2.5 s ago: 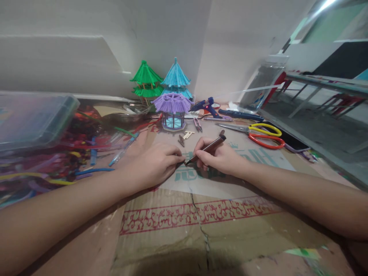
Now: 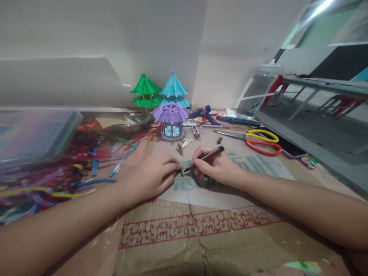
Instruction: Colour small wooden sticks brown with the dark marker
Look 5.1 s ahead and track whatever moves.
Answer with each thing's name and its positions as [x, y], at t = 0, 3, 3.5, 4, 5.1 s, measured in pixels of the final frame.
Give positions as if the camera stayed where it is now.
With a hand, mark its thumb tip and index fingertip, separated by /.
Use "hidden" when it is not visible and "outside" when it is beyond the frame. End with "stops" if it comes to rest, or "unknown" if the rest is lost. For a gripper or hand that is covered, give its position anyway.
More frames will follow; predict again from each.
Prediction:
dark brown marker: [205, 159] [169, 144] [159, 139] [199, 151] [218, 177]
left hand: [176, 173]/[182, 171] [175, 146]/[177, 159] [169, 141]/[171, 158] [207, 163]/[199, 178] [183, 143]/[182, 147]

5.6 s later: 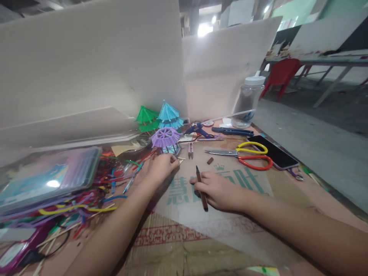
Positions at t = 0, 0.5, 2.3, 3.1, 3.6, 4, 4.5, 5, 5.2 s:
dark brown marker: [202, 189] hidden [204, 179] [203, 179] [206, 183] [207, 183] [208, 184] [205, 171] [207, 165]
small wooden stick: hidden [164, 178] [167, 167] stops
small wooden stick: [176, 162] [176, 162] [176, 162] [176, 162] [179, 187] [186, 186] stops
left hand: [176, 162]/[175, 165] [178, 188]/[176, 192] unknown

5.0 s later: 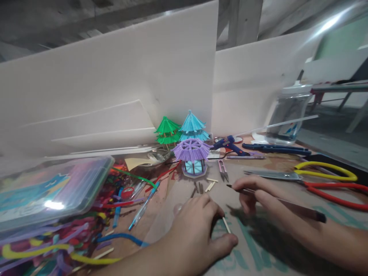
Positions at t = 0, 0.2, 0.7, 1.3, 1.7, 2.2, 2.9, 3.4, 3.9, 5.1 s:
dark brown marker: [277, 203] [270, 193] [268, 210] [264, 212] [265, 215] [265, 217] [264, 218] [262, 212] stops
left hand: [235, 246]/[224, 220] [232, 243]/[222, 218] [224, 233]/[221, 218] [224, 232]/[222, 216] [223, 232]/[222, 216] [223, 233]/[221, 217] [223, 232]/[221, 218] [226, 232]/[223, 218] [213, 212]/[220, 217] [218, 218]/[228, 222]
right hand: [254, 190]/[239, 192] [241, 186]/[239, 186] [242, 218]/[243, 212] [238, 218]/[242, 215] [239, 222]/[244, 220] [240, 226]/[245, 224] [241, 226]/[246, 226] [241, 220]/[244, 220] [242, 218]/[242, 215] [239, 219]/[245, 221]

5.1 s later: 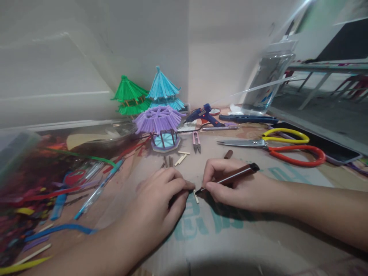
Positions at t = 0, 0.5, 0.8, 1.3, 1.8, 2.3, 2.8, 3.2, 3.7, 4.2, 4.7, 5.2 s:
left hand: [184, 191]/[195, 192] [184, 192]/[194, 193] [185, 190]/[195, 192] [184, 191]/[194, 192] [184, 190]/[195, 192] [186, 192]/[191, 183] [186, 191]/[192, 187] [186, 192]/[194, 188] stops

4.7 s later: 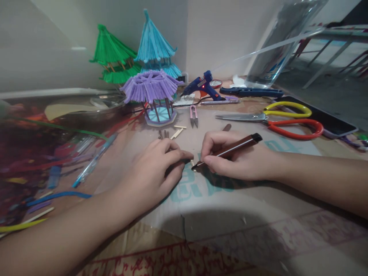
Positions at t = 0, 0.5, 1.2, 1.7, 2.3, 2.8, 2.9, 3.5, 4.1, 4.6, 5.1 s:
left hand: [181, 163]/[191, 158] [182, 163]/[192, 159] [182, 163]/[190, 163] [181, 163]/[190, 162] [181, 163]/[188, 163] stops

